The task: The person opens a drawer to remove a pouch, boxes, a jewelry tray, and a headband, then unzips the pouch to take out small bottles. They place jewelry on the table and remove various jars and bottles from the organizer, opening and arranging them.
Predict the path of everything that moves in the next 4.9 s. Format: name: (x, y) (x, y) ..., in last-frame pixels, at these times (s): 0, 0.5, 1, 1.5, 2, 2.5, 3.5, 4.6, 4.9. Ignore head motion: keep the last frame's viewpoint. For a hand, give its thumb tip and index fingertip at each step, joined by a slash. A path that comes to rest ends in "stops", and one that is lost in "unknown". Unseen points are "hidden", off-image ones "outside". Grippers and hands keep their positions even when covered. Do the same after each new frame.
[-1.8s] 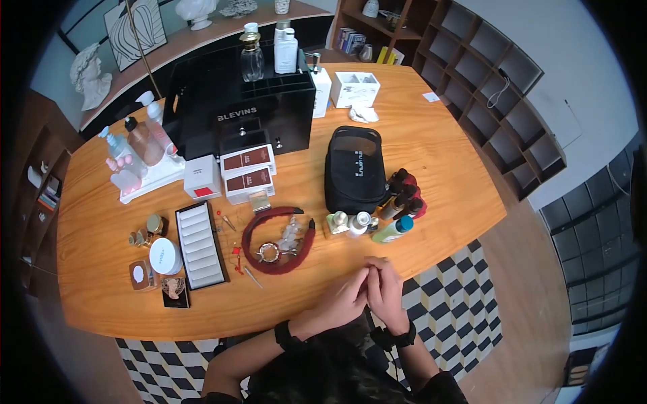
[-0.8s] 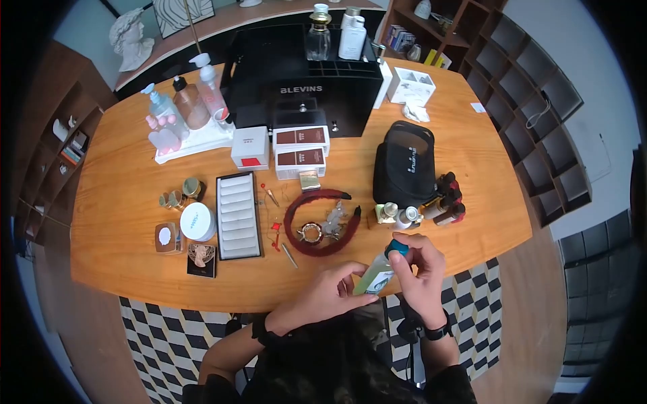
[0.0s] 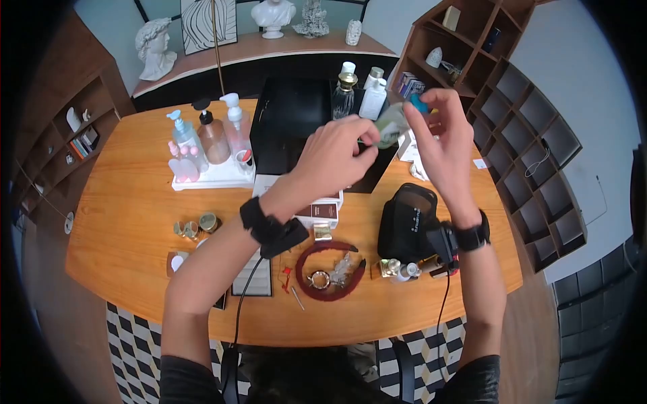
green bottle with teal cap: (396, 121) (381, 101) (379, 95) (376, 104) stops
square gold dropper bottle: (389, 268) (389, 268) (389, 268) (389, 268) (389, 268) (390, 267) (369, 322) (367, 98) (354, 96)
left hand: (370, 153)/(370, 141) (366, 121)/(377, 113) (385, 123)/(386, 112) (354, 336)/(359, 330) (363, 327)/(362, 318) (393, 279)/(395, 252) (368, 333)/(365, 313) (351, 119)/(342, 106) (341, 119)/(345, 114)
right hand: (406, 109)/(422, 100) (381, 89)/(392, 83) (391, 92)/(391, 85) (342, 327)/(342, 312) (352, 320)/(356, 305) (389, 309)/(400, 296) (369, 320)/(373, 315) (364, 96)/(378, 89) (350, 95)/(363, 94)

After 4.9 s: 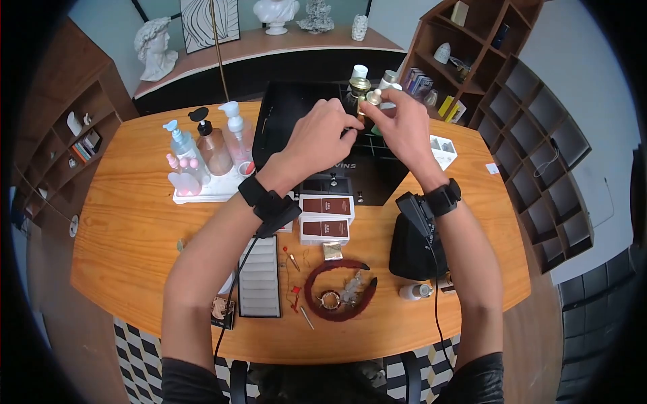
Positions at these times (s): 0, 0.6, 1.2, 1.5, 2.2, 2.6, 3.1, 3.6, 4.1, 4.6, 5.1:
square gold dropper bottle: (368, 106) (355, 111) stops
white bottle with silver cap: (414, 292) (414, 292) (414, 292) (414, 292) (416, 292) (384, 319) (373, 329) (376, 329) (376, 307) (401, 143) (380, 116)
left hand: (353, 133)/(358, 127) (357, 148)/(354, 133) (371, 354)/(376, 346) (371, 348)/(377, 340) (399, 327)/(403, 308) (385, 336)/(382, 308) (380, 347)/(370, 332) (379, 348)/(372, 328) (372, 327)/(369, 296) (371, 171)/(379, 159) (364, 169)/(377, 132)
right hand: (364, 107)/(378, 105) (350, 112)/(362, 116) (360, 352)/(366, 330) (364, 340)/(364, 328) (419, 299)/(429, 288) (387, 325)/(392, 316) (371, 328)/(380, 317) (372, 327)/(381, 319) (377, 311)/(387, 300) (404, 141)/(417, 133) (378, 110)/(393, 108)

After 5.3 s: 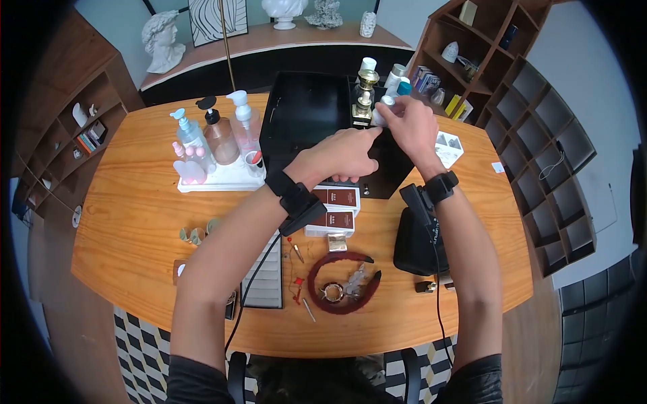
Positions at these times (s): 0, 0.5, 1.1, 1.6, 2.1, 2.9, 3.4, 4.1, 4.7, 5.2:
small dark dropper bottle: (425, 287) (425, 287) (425, 287) (425, 287) (405, 298) (385, 284) (413, 119) (409, 126) stops
left hand: (369, 163)/(378, 127) (396, 224)/(396, 207) (362, 342)/(360, 338) (407, 331)/(404, 324) (396, 326)/(398, 306) (381, 297)/(370, 285) (396, 149)/(404, 127) (407, 160)/(400, 127) (368, 340)/(382, 329) (344, 356)/(342, 351)
right hand: (378, 106)/(393, 111) (389, 185)/(387, 177) (347, 338)/(350, 326) (415, 312)/(422, 305) (413, 300)/(417, 294) (397, 287)/(399, 279) (423, 119)/(424, 113) (406, 120)/(408, 117) (349, 336)/(352, 319) (325, 348)/(328, 333)

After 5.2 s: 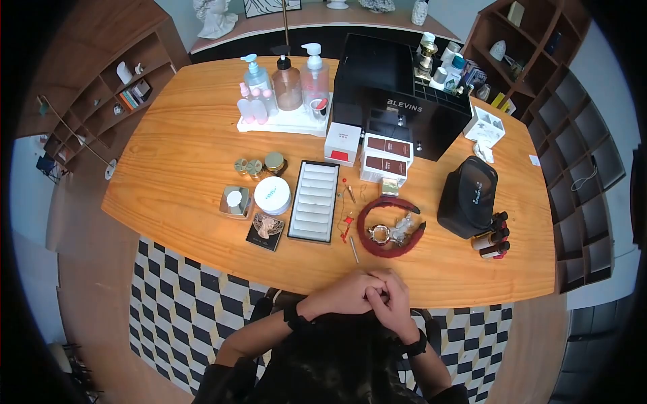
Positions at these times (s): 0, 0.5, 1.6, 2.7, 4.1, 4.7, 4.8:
black compact with ornate rose-gold lid: (266, 230) (266, 230) (266, 230) (301, 283) (373, 66) (368, 77) (368, 77)
left hand: (382, 301)/(381, 296) (380, 303)/(380, 298) (301, 281)/(294, 282) (295, 300)/(293, 278) (375, 99)/(379, 39) (375, 104)/(373, 54) (373, 106)/(372, 56)
right hand: (366, 289)/(371, 273) (363, 293)/(370, 277) (282, 273)/(287, 256) (311, 302)/(309, 281) (364, 65)/(370, 62) (360, 78)/(364, 78) (361, 80)/(365, 80)

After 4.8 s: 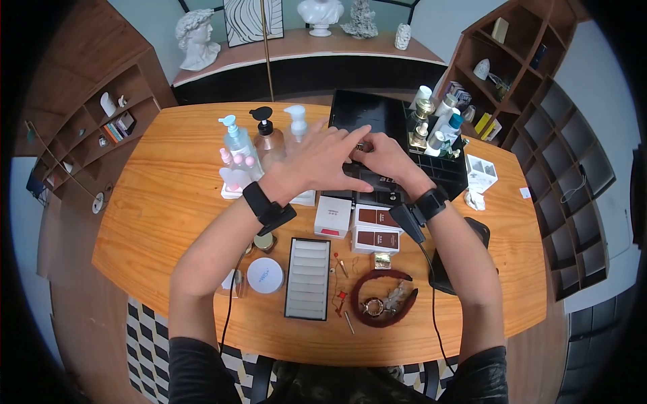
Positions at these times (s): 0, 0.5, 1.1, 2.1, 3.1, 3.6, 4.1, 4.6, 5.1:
black compact with ornate rose-gold lid: (359, 148) (345, 153) stops
square mirrored compact with white circle: (233, 282) (233, 282) (233, 282) (233, 303) (328, 357) (354, 336) (387, 152) (363, 118) (354, 127)
left hand: (366, 190)/(364, 126) (382, 259)/(417, 221) (340, 376)/(352, 357) (247, 316)/(231, 290) (332, 371)/(329, 340) (349, 352)/(361, 320) (381, 180)/(395, 135) (353, 131)/(355, 110) (344, 131)/(342, 120)
right hand: (351, 153)/(355, 149) (349, 219)/(350, 197) (315, 356)/(314, 346) (311, 355)/(312, 350) (332, 358)/(333, 346) (353, 348)/(366, 312) (389, 157)/(401, 141) (357, 108)/(366, 118) (350, 117)/(352, 126)

